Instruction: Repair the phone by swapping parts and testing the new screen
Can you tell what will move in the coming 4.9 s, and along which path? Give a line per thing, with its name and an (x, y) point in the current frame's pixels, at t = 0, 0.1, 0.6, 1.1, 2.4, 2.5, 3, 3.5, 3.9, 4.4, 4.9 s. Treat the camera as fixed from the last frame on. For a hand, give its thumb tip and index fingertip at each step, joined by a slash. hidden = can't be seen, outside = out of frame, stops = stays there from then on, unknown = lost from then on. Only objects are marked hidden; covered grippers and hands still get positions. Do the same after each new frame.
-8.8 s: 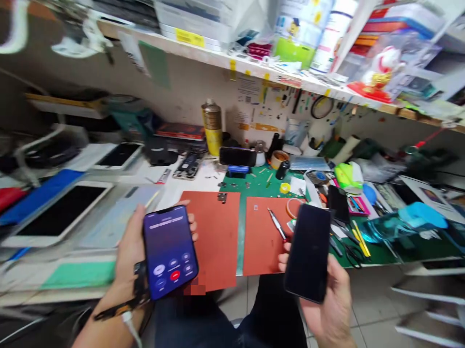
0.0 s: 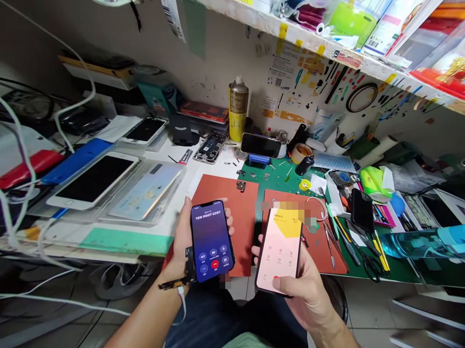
phone under repair with exposed charging flex: (211, 241) (212, 240) (212, 242) (211, 246) (200, 232) (202, 231) (201, 245) (206, 242) (212, 255) (218, 272) (221, 274)
black smartphone with penguin wallpaper: (280, 250) (280, 251) (280, 242) (212, 152) (167, 140) (165, 140) (152, 137) (126, 131) stops
white charging cable: (181, 318) (182, 317) (186, 315) (185, 301) outside outside (167, 311) (172, 318) (154, 334) (154, 340) (149, 336)
left hand: (191, 200)/(225, 200) (191, 200)/(225, 200) (192, 201)/(224, 203) (185, 202)/(219, 209) (193, 207)/(213, 204) (194, 207)/(213, 204) (184, 203)/(216, 213) (184, 201)/(219, 204) (207, 197)/(237, 211) (208, 206)/(230, 205) (219, 203)/(255, 223)
right hand: (277, 288)/(275, 233) (279, 289)/(274, 233) (292, 231)/(271, 221) (190, 128)/(168, 128) (132, 109)/(134, 114) (128, 107)/(132, 112) unknown

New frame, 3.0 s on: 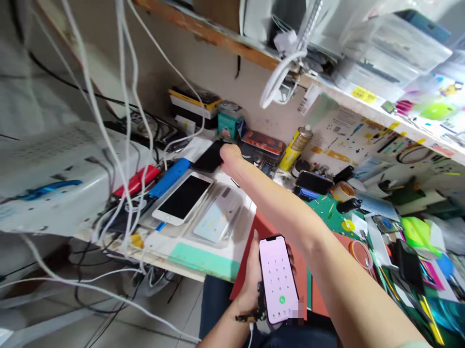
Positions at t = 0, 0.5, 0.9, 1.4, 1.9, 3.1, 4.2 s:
phone under repair with exposed charging flex: (278, 278) (281, 276) (295, 292) (298, 310) (299, 311) (292, 293) (289, 278)
white charging cable: (250, 340) outside outside outside outside (250, 347) (249, 346)
left hand: (259, 231)/(286, 247) (262, 231)/(288, 237) (284, 232)/(309, 250) (281, 239)/(294, 239) (292, 239)/(316, 262) (312, 242)/(311, 239) (284, 268)/(286, 254)

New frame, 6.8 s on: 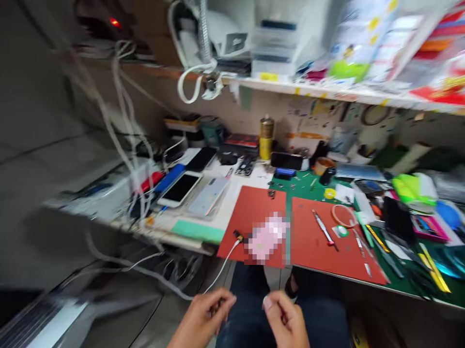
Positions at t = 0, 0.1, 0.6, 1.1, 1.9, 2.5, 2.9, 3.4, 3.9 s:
white charging cable: (218, 276) (221, 273) (218, 277) (213, 281) (208, 286) (207, 285) (209, 283) (211, 285) (211, 286)
left hand: (235, 299)/(232, 314) (219, 283)/(221, 291) (216, 256)/(217, 262) (227, 234)/(225, 240) (242, 235)/(237, 243) (245, 236)/(238, 244) (245, 235)/(231, 244) stops
right hand: (261, 300)/(255, 309) (260, 293)/(257, 277) (223, 285)/(224, 283) (220, 270)/(221, 277) (229, 250)/(217, 259) (233, 242)/(220, 250) (239, 238)/(220, 248) (233, 240)/(221, 246) (233, 243)/(221, 249)

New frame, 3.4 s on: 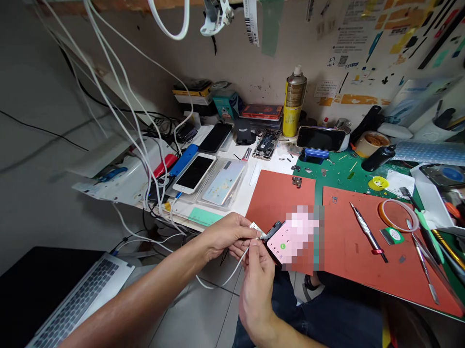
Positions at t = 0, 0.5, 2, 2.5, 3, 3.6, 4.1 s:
white charging cable: (231, 276) (232, 276) hidden (176, 248) stops
left hand: (266, 235)/(251, 242) (266, 235)/(248, 241) (256, 298)/(252, 308) (244, 299)/(251, 288) (281, 265)/(269, 250) (279, 261)/(268, 250) (274, 255)/(268, 238)

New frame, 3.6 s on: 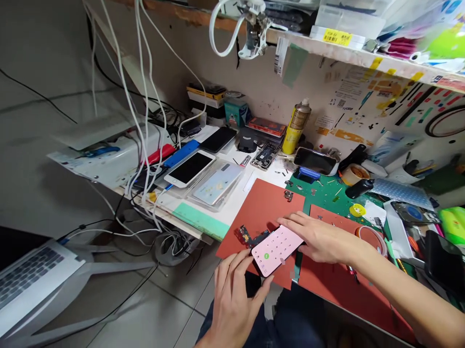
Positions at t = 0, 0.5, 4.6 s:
phone under repair with exposed charging flex: (277, 247) (280, 248) (288, 249)
left hand: (261, 271)/(253, 257) (256, 265)/(255, 245) (247, 276)/(237, 261)
right hand: (303, 243)/(276, 221) (305, 254)/(284, 226) (319, 281)/(324, 275)

